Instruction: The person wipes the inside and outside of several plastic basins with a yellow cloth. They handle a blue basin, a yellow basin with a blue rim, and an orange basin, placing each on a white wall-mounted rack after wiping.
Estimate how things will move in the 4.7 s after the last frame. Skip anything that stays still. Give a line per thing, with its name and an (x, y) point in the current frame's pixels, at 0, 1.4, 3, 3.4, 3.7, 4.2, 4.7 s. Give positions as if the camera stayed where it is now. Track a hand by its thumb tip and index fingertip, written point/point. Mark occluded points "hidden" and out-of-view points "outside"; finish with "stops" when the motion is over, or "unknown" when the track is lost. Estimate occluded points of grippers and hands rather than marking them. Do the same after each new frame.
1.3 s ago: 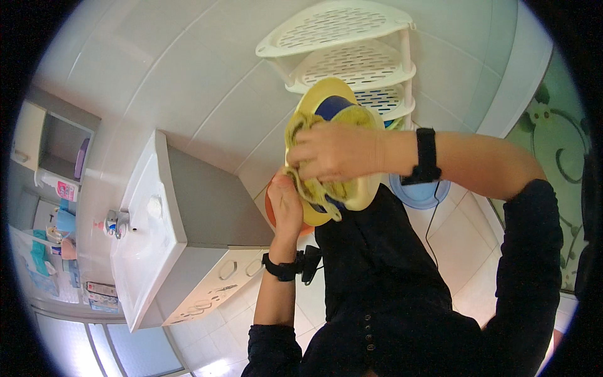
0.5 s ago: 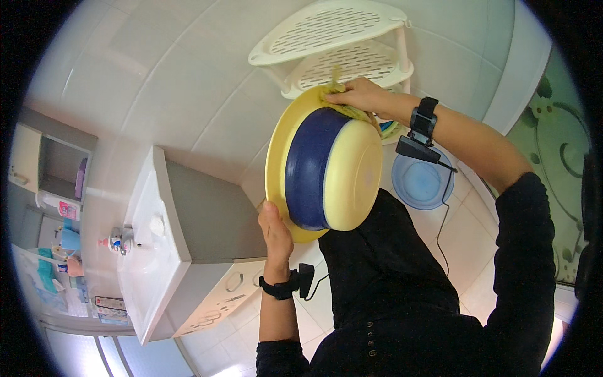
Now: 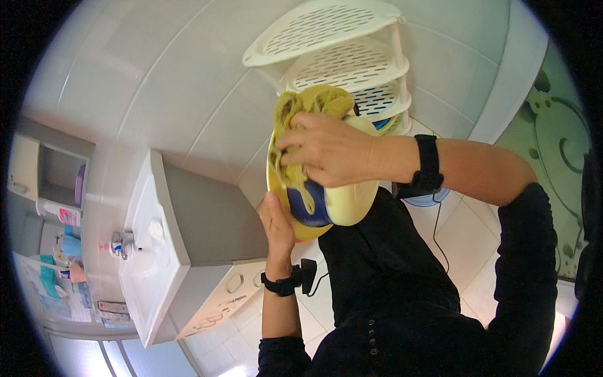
yellow basin with navy band: (320, 179) (293, 175) (360, 172) (367, 142) (356, 141) (333, 167) (358, 174)
yellow cloth: (303, 123) (345, 172) (459, 190) (419, 213) (385, 217) (444, 224) (425, 211)
translucent blue basin: (424, 194) (424, 194) (424, 194) (424, 194) (424, 194) (424, 194) (427, 114)
left hand: (266, 193)/(285, 190) (242, 202)/(260, 189) (326, 232)/(327, 229) (321, 192)/(318, 177) (342, 180)/(342, 175) (315, 200)/(312, 196) (330, 200)/(328, 197)
right hand: (305, 166)/(294, 164) (339, 195)/(340, 178) (436, 147)/(423, 157) (420, 167)/(406, 167) (384, 195)/(378, 185) (438, 204)/(443, 215) (428, 191)/(426, 197)

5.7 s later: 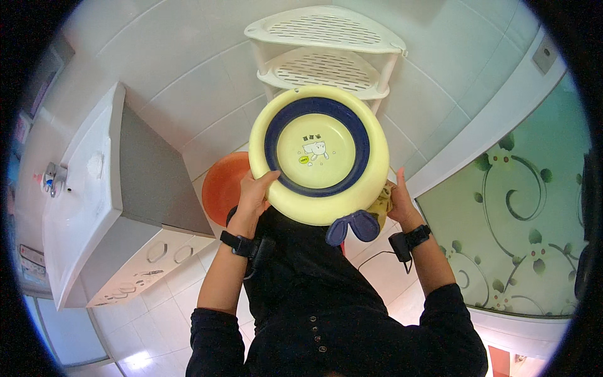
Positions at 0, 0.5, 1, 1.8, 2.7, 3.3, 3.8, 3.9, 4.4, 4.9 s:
yellow basin with navy band: (318, 155) (321, 121) (327, 81) (319, 65) stops
yellow cloth: (382, 203) (382, 162) (369, 113) (340, 138) (332, 154) (376, 202) (400, 226) (400, 226) (387, 188) (415, 130)
orange plastic basin: (228, 188) (228, 188) (228, 188) (228, 188) (242, 191) (234, 185) (229, 182) (231, 183) (238, 159) (300, 176)
left hand: (277, 170)/(275, 165) (276, 122)/(277, 124) (275, 78)/(282, 82) (249, 139)/(252, 133) (244, 222)/(246, 225) (244, 205)/(246, 205) (233, 197)/(237, 202) (235, 201)/(237, 205) (240, 205)/(248, 203) (252, 230)/(252, 218)
right hand: (387, 171)/(367, 174) (373, 131)/(366, 133) (364, 84)/(359, 86) (325, 120)/(330, 113) (330, 142)/(325, 137) (380, 186)/(371, 188) (406, 210)/(396, 211) (407, 211)/(397, 211) (399, 168)/(387, 166) (439, 118)/(421, 100)

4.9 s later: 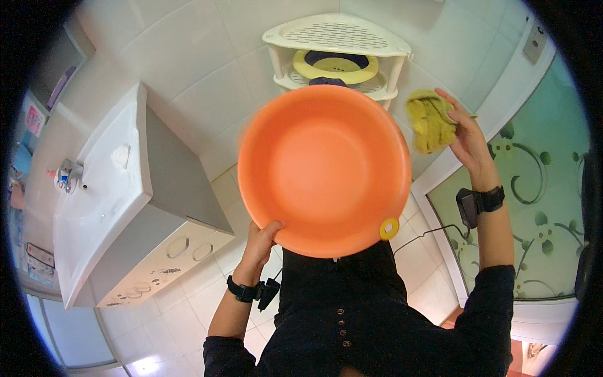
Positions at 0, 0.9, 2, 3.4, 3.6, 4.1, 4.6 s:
yellow cloth: (431, 121) (259, 167) (336, 147) (373, 190) (381, 144) (358, 94) (363, 107)
orange plastic basin: (324, 171) (339, 193) (322, 211) (295, 195) (284, 186) (269, 194) (265, 195)
left hand: (280, 222)/(279, 211) (276, 212)/(269, 183) (266, 181)/(261, 165) (224, 205)/(220, 191) (215, 203)/(210, 192) (202, 218)/(196, 210) (201, 220)/(195, 212)
right hand: (451, 108)/(434, 94) (281, 183)/(261, 179) (335, 145)/(323, 128) (380, 184)/(376, 179) (381, 128)/(370, 116) (353, 70)/(349, 79) (361, 79)/(353, 82)

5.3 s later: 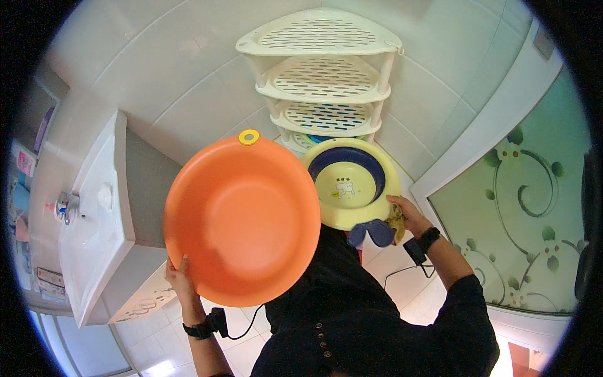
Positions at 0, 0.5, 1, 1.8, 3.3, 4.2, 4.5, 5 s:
yellow basin with navy band: (349, 184) (331, 119) (330, 113) stops
yellow cloth: (396, 222) (353, 160) (335, 162) (250, 131) (350, 177) (360, 169) (308, 161) (229, 217)
orange plastic basin: (242, 221) (246, 220) (251, 220) (289, 215) (271, 171) (273, 196) (277, 199) (281, 200)
left hand: (186, 256)/(180, 247) (188, 252)/(182, 242) (191, 251)/(185, 241) (220, 233)/(212, 211) (217, 224)/(204, 211) (227, 226)/(219, 210) (228, 228)/(212, 206) (228, 230)/(211, 200)
right hand: (388, 194)/(380, 197) (352, 135)/(346, 136) (329, 143)/(332, 153) (260, 153)/(242, 134) (361, 171)/(359, 163) (370, 149)/(376, 136) (306, 136)/(309, 134) (227, 210)/(229, 217)

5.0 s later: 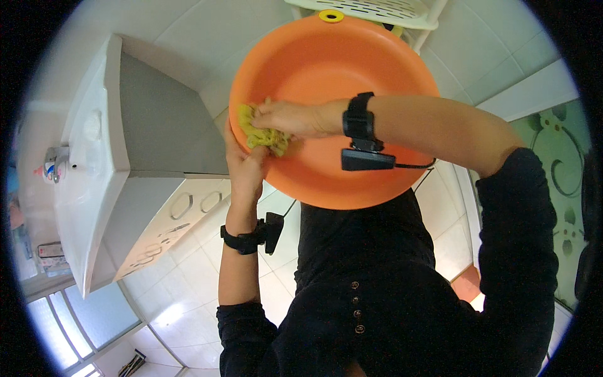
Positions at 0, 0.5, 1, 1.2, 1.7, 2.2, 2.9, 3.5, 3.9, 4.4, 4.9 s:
yellow cloth: (262, 131) (307, 128) (377, 176) (307, 152) (401, 167) (439, 196) (399, 156) (368, 74) (399, 204) (327, 139) (336, 191)
orange plastic basin: (334, 111) (357, 135) (356, 140) (349, 141) (353, 142) (349, 152) (351, 154) (353, 158) (359, 158) (350, 160) (361, 160)
left hand: (263, 147)/(239, 110) (273, 150)/(256, 96) (276, 142)/(258, 95) (267, 148)/(249, 102) (276, 140)/(257, 99) (266, 149)/(253, 107) (275, 151)/(262, 107) (272, 151)/(265, 107) (278, 149)/(266, 106) (275, 155)/(261, 113) (281, 153)/(268, 110)
right hand: (261, 122)/(262, 131) (321, 147)/(311, 144) (373, 189)/(369, 182) (307, 164)/(307, 162) (396, 167)/(389, 157) (436, 200)/(433, 196) (407, 167)/(405, 163) (406, 94)/(398, 86) (416, 223)/(404, 216) (324, 127)/(319, 123) (337, 190)/(332, 187)

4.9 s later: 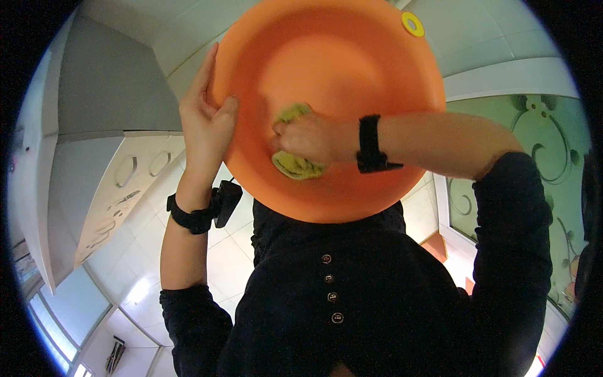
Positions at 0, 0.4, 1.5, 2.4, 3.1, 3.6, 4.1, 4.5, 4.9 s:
yellow cloth: (296, 146) (299, 95) (438, 126) (306, 8) outside outside (313, 111) outside outside
orange plastic basin: (328, 107) (328, 111) (337, 95) outside outside (325, 7) (295, 8) (270, 20) (268, 18)
left hand: (230, 97)/(218, 47) (235, 89)/(219, 44) (224, 63)/(204, 31) outside (194, 9)/outside (259, 29)/(269, 17) (193, 24)/(210, 10) (173, 63)/(187, 41) (183, 57)/(188, 39)
right hand: (297, 145)/(291, 142) (285, 75)/(289, 62) (426, 100)/(420, 88) (322, 84)/(307, 54) (301, 57)/(275, 21) outside (332, 120)/(311, 116) outside (314, 14)/outside

